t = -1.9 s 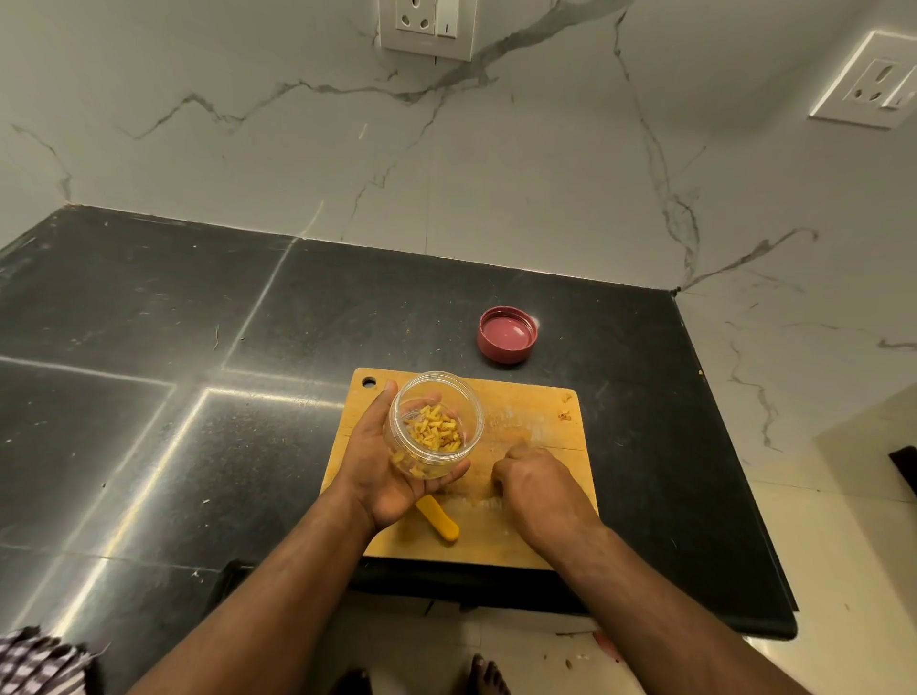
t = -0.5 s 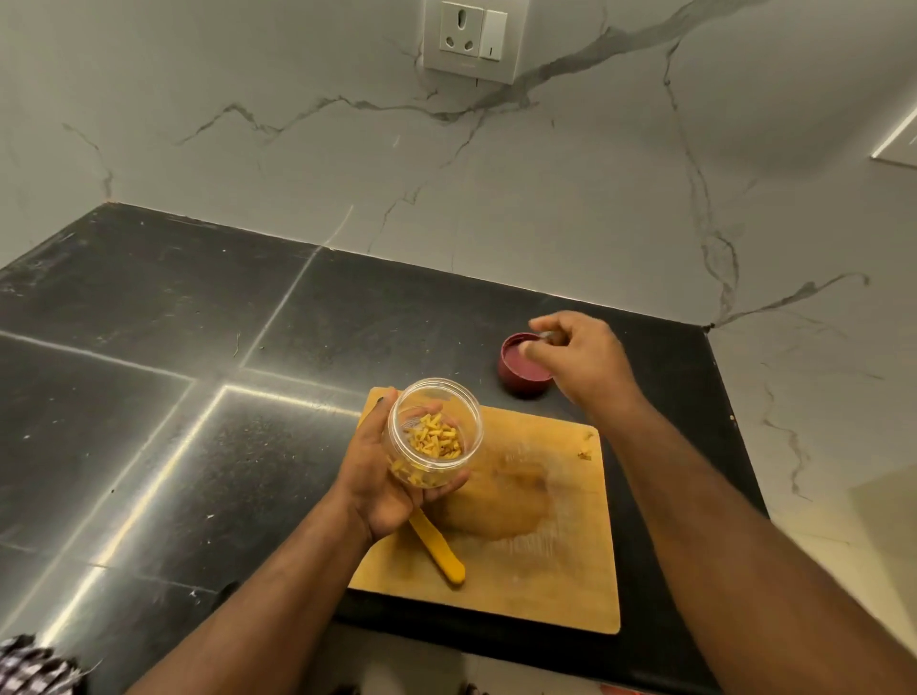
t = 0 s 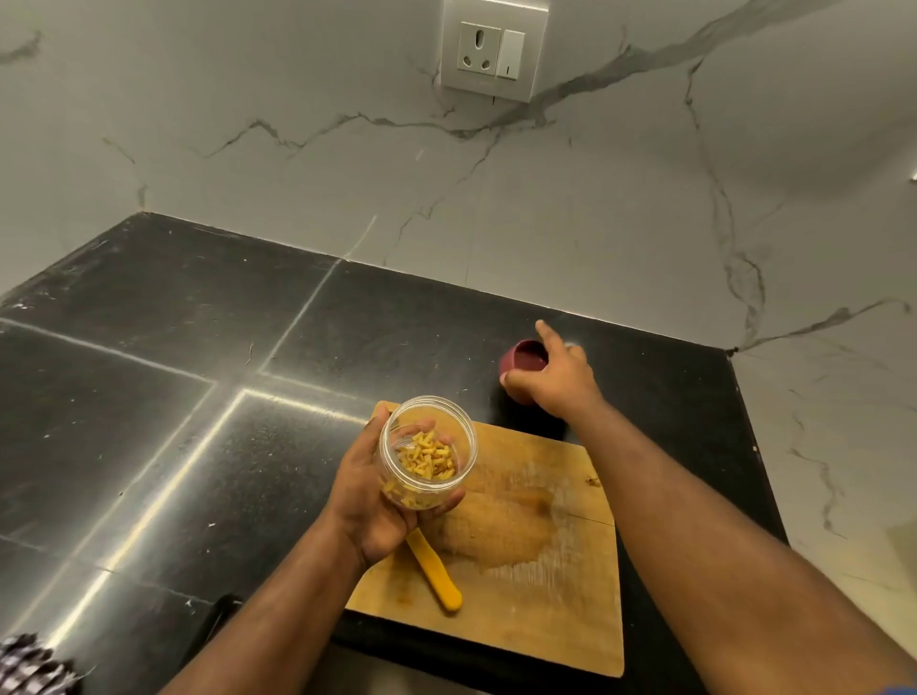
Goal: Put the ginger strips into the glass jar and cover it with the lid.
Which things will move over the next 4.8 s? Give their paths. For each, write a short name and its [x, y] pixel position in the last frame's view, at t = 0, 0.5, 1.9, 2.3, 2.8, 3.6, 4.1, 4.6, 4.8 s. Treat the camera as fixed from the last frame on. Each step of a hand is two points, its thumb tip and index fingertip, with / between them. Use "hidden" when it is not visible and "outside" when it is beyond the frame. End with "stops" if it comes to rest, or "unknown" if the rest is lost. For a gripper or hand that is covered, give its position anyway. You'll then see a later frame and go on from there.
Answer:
clear glass jar with ginger strips: [426, 453] [433, 442] [446, 456] [448, 457] [457, 455] [480, 410] [493, 352] stops
maroon jar lid: [524, 367] [484, 392] [489, 454] [488, 454] [479, 411] [504, 370] [496, 318] [483, 318] [493, 325]
left hand: [385, 412]/[439, 424] [399, 399]/[451, 426] [432, 399]/[456, 434] [435, 397]/[460, 436] [438, 386]/[472, 410] [440, 367]/[457, 392] [414, 455]/[410, 441] [378, 474]/[379, 479] [360, 478]/[373, 463]
right hand: [505, 374]/[541, 324] [485, 445]/[508, 408] [505, 440]/[516, 404] [501, 441]/[531, 371] [451, 421]/[482, 348] [474, 364]/[521, 303] [463, 328]/[500, 283] [452, 330]/[481, 291] [407, 505]/[421, 484]

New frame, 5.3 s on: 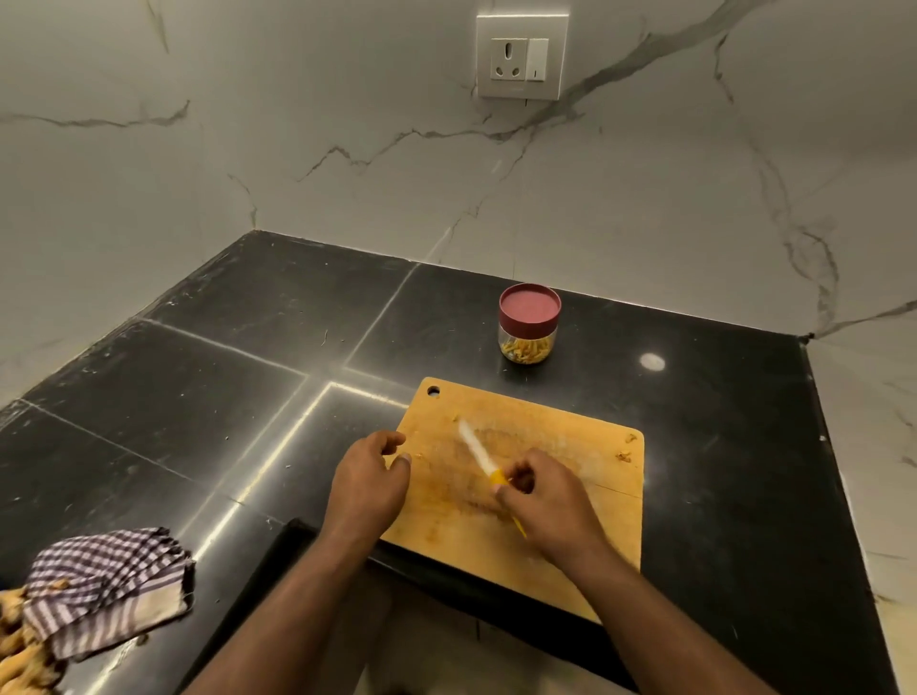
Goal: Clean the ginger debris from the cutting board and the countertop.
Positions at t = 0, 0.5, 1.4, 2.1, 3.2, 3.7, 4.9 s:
yellow-handled knife: [494, 476] [532, 480] [643, 600] outside outside outside outside
wooden cutting board: [513, 490] [505, 478] [556, 595] outside outside outside outside
left hand: [406, 454]/[399, 433] [396, 423]/[392, 438] [421, 507]/[458, 531] outside outside outside outside
right hand: [498, 488]/[507, 476] [527, 495]/[536, 473] [642, 637]/[650, 610] outside outside outside outside

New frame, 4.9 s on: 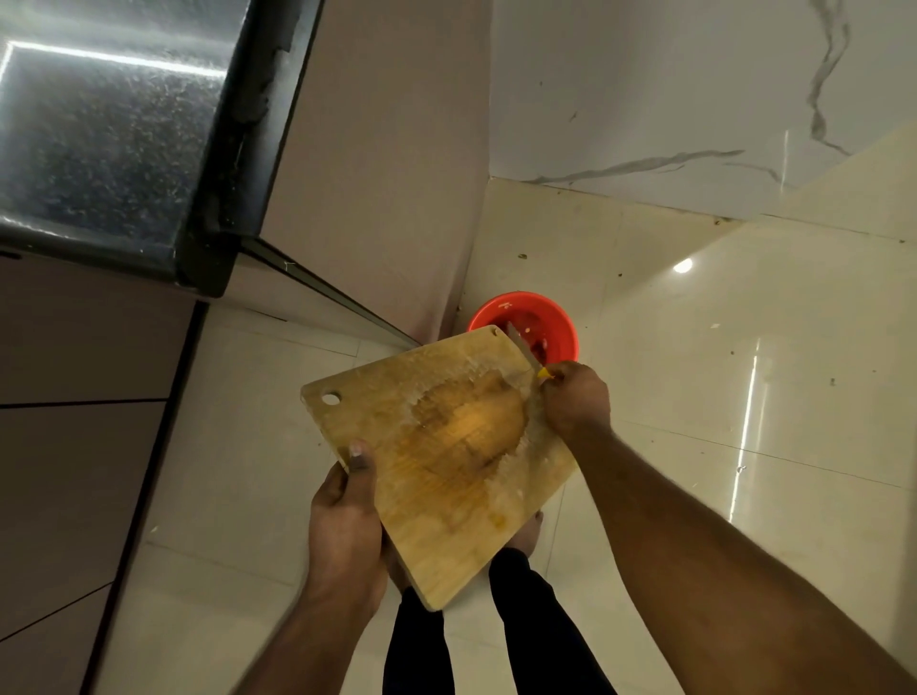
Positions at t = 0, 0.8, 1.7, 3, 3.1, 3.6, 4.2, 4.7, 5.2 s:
yellow-handled knife: [542, 373] [507, 405] [662, 473] outside outside outside outside stops
wooden cutting board: [444, 451] [432, 454] [552, 571] outside outside outside stops
left hand: [361, 439]/[387, 439] [348, 444]/[376, 444] [54, 609]/[266, 542] outside outside outside outside outside outside
right hand: [551, 383]/[542, 372] [523, 418]/[511, 401] [648, 542]/[659, 494] outside outside outside outside outside outside

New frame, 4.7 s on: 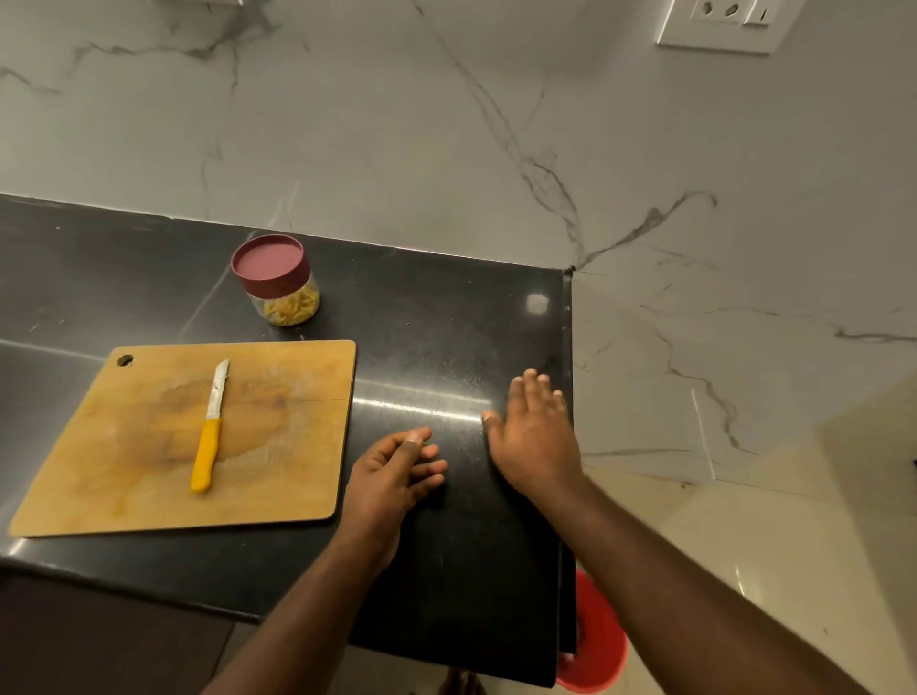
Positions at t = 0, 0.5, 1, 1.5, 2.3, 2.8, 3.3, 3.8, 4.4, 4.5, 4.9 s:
left hand: [420, 436]/[431, 434] [357, 464]/[380, 460] [305, 606]/[338, 609] [366, 625]/[420, 639] [354, 620]/[404, 628] [356, 625]/[393, 636] [316, 620]/[364, 621] [313, 623]/[355, 627] [290, 622]/[338, 616] [289, 622]/[336, 618] [286, 615]/[326, 609]
right hand: [485, 415]/[513, 379] [490, 372]/[483, 352] [435, 453]/[418, 442] [421, 520]/[400, 497] [338, 572]/[314, 563] [339, 627]/[312, 612] [306, 606]/[284, 595] [277, 617]/[255, 621] [230, 550]/[215, 548] [207, 545]/[198, 540] [217, 617]/[199, 621]

